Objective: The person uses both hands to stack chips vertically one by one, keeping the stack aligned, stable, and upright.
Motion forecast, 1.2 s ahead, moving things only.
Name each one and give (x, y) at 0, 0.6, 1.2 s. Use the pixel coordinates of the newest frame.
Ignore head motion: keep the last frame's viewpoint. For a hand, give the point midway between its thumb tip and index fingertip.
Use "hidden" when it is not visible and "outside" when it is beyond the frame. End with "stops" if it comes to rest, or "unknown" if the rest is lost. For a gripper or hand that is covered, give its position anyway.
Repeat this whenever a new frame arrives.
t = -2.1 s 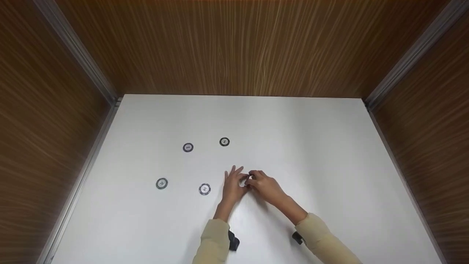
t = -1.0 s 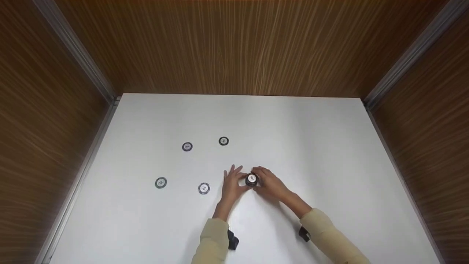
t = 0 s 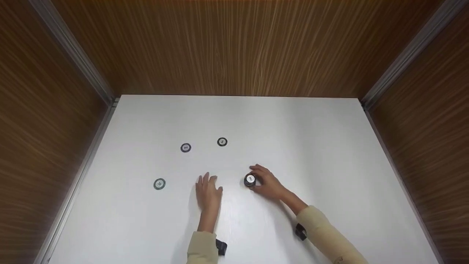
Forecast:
left hand: (223, 181) (210, 184) (213, 186)

